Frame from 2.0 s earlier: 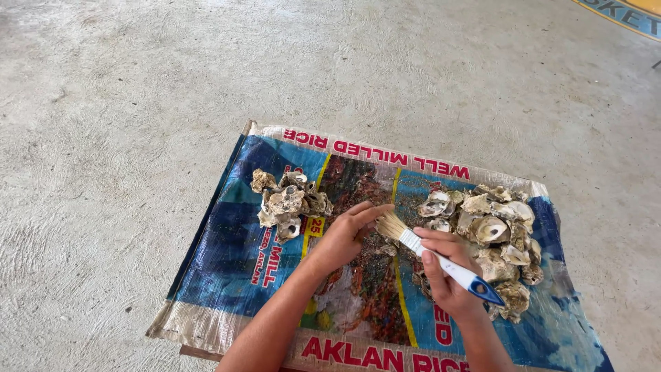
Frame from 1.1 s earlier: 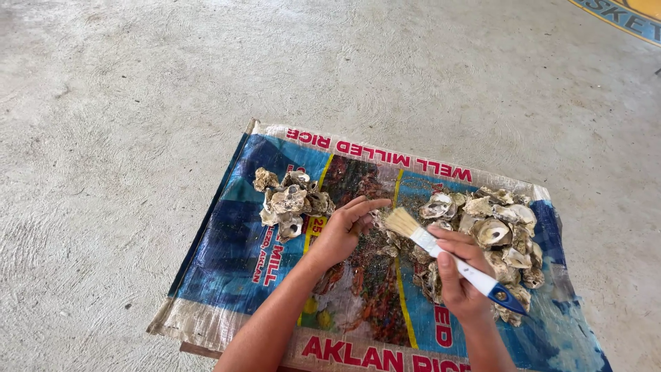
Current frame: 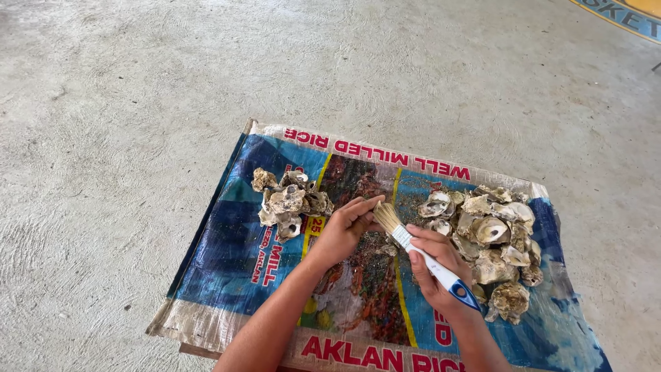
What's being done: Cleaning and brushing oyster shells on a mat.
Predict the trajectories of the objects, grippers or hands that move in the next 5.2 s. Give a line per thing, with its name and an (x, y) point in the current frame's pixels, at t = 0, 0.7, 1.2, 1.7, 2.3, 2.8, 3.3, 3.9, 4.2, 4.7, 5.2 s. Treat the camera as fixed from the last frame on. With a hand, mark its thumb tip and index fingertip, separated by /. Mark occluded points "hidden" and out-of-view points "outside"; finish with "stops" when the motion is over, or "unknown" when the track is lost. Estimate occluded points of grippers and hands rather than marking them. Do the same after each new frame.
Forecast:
white and blue paintbrush: (428, 257) (434, 256) (429, 266) (426, 263) (431, 258) (442, 256) (439, 255) (460, 252) (445, 251) (444, 255) (474, 247)
small white oyster shell: (375, 214) (374, 212) (372, 213) (371, 210) (370, 210) (373, 214) (376, 218) (378, 219) (375, 219) (375, 218) (282, 163)
left hand: (373, 215)/(385, 196) (369, 208)/(375, 202) (364, 201)/(370, 199) (361, 199)/(368, 194) (360, 201)/(371, 195) (364, 206)/(377, 202) (368, 224)/(390, 202) (362, 218)/(385, 193) (363, 222)/(387, 197) (363, 222)/(388, 198) (293, 192)/(296, 167)
right hand: (411, 254)/(413, 243) (420, 247)/(422, 241) (414, 257)/(417, 250) (412, 256)/(414, 250) (419, 250)/(422, 244) (428, 247)/(429, 243) (424, 249)/(424, 243) (446, 242)/(442, 240) (431, 245)/(428, 239) (431, 250)/(430, 245) (456, 234)/(457, 228)

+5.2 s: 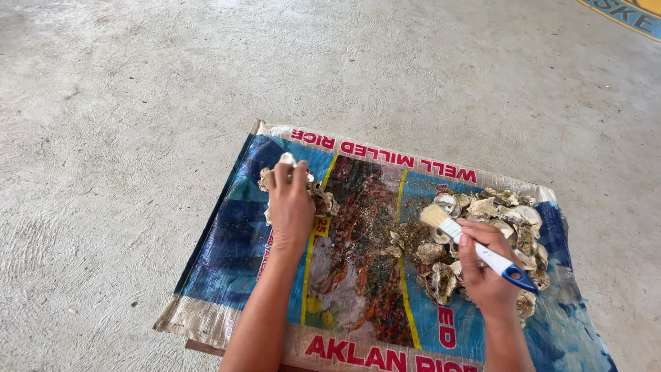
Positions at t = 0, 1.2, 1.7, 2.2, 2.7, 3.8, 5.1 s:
white and blue paintbrush: (479, 249) (520, 255) (520, 255) (516, 256) (455, 258) (459, 269) (442, 270)
small white oyster shell: (287, 162) (284, 185) stops
elongated grey oyster shell: hidden hidden hidden (426, 215) (402, 222) (390, 222) (391, 223)
left hand: (298, 192)/(302, 166) (434, 213)/(444, 195) (432, 218)/(441, 201) (422, 223)/(427, 205) (391, 212)/(404, 207) (386, 233)/(395, 209) (387, 236)/(399, 209)
right hand: (462, 236)/(463, 230) (499, 241)/(509, 232) (500, 241)/(509, 232) (494, 243)/(499, 233) (434, 251)/(436, 243) (442, 258)/(444, 253) (426, 259)/(426, 257)

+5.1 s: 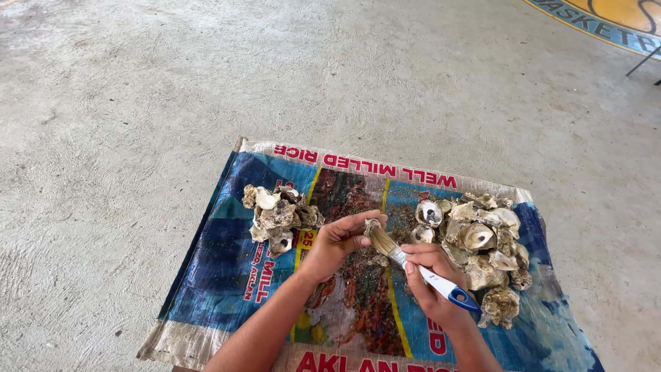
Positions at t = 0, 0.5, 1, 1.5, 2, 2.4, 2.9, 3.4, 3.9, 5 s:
white and blue paintbrush: (424, 273) (434, 271) (437, 275) (445, 276) (444, 274) (436, 273) (444, 269) (440, 273) (446, 279) (443, 271)
elongated grey oyster shell: (373, 229) (377, 232) (380, 231) (377, 232) (377, 231) (378, 233) (379, 232) (381, 234) (387, 236) (376, 232)
left hand: (370, 242)/(380, 215) (375, 248)/(386, 219) (377, 250)/(388, 220) (372, 244)/(382, 215) (373, 245)/(384, 216) (374, 247)/(385, 216) (375, 249)/(387, 219) (377, 251)/(387, 219) (382, 256)/(394, 225) (373, 246)/(383, 213)
right hand: (409, 264)/(409, 261) (418, 264)/(419, 258) (422, 267)/(422, 260) (428, 263)/(427, 263) (428, 261)/(428, 263) (419, 265)/(419, 263) (428, 259)/(426, 258) (423, 264)/(423, 261) (430, 267)/(429, 264) (427, 262)/(426, 262)

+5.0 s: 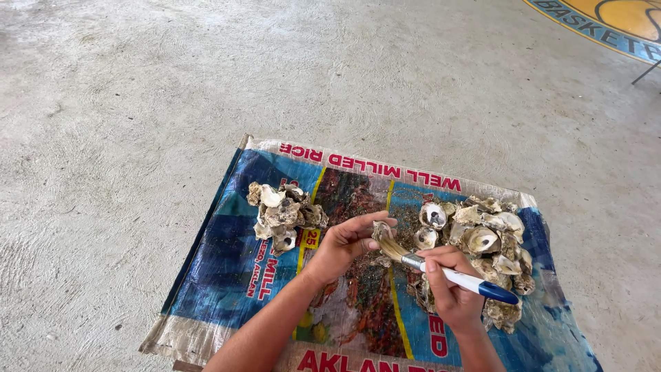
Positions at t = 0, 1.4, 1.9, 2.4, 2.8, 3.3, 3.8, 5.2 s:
white and blue paintbrush: (447, 273) (436, 282) (446, 277) (438, 283) (441, 280) (432, 279) (431, 276) (447, 278)
elongated grey oyster shell: (381, 231) (379, 236) (379, 235) (377, 231) (376, 227) (373, 224) (370, 222) (376, 227)
left hand: (377, 246)/(388, 213) (388, 258)/(390, 232) (380, 248)/(392, 226) (376, 231)/(386, 226) (366, 220)/(373, 216) (363, 218)/(371, 216) (359, 215)/(368, 210) (366, 222)/(380, 211)
right hand: (431, 264)/(430, 263) (420, 272)/(424, 268) (429, 267)/(430, 267) (423, 272)/(424, 266) (425, 265)/(429, 265) (417, 268)/(419, 262) (416, 265)/(417, 260) (429, 264)/(427, 262)

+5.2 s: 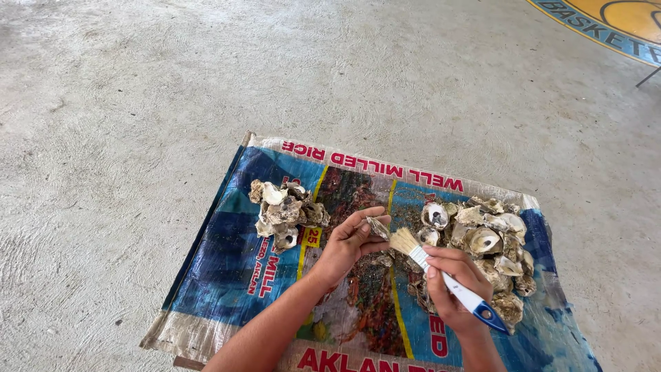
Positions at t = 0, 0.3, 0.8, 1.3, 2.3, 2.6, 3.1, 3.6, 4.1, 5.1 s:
white and blue paintbrush: (448, 280) (450, 266) (460, 263) (472, 267) (470, 269) (453, 268) (461, 270) (461, 275) (471, 278) (460, 274)
elongated grey oyster shell: (378, 227) (381, 230) (386, 236) (387, 239) (390, 240) (388, 239) (389, 243) (390, 243) (390, 242) (394, 247)
left hand: (368, 223)/(383, 211) (381, 243)/(387, 210) (386, 251)/(396, 223) (382, 248)/(393, 224) (383, 252)/(395, 226) (389, 257)/(394, 227) (391, 257)/(394, 230) (391, 258)/(395, 229) (390, 254)/(392, 227) (391, 260)/(396, 234)
right hand: (431, 266)/(429, 263) (437, 258)/(427, 255) (439, 253)/(433, 246) (452, 257)/(444, 249) (443, 259)/(441, 248) (427, 267)/(427, 251) (436, 265)/(433, 252) (433, 267)/(432, 256) (443, 264)/(441, 258) (433, 263)/(433, 261)

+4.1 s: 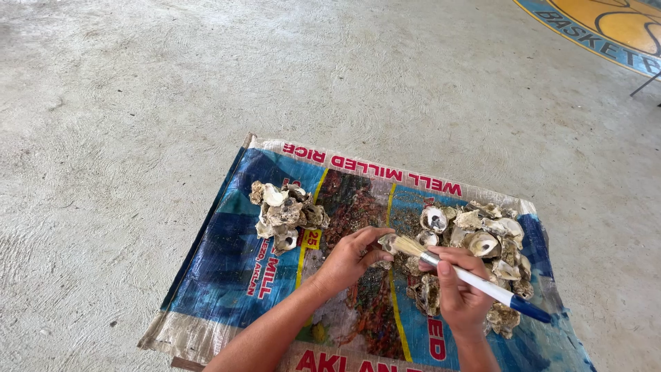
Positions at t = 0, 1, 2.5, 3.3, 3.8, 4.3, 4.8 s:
white and blue paintbrush: (470, 279) (459, 276) (456, 277) (466, 277) (460, 270) (453, 261) (455, 264)
right hand: (442, 265)/(440, 259) (432, 264)/(432, 262) (428, 265)/(430, 262) (445, 263)/(443, 251) stops

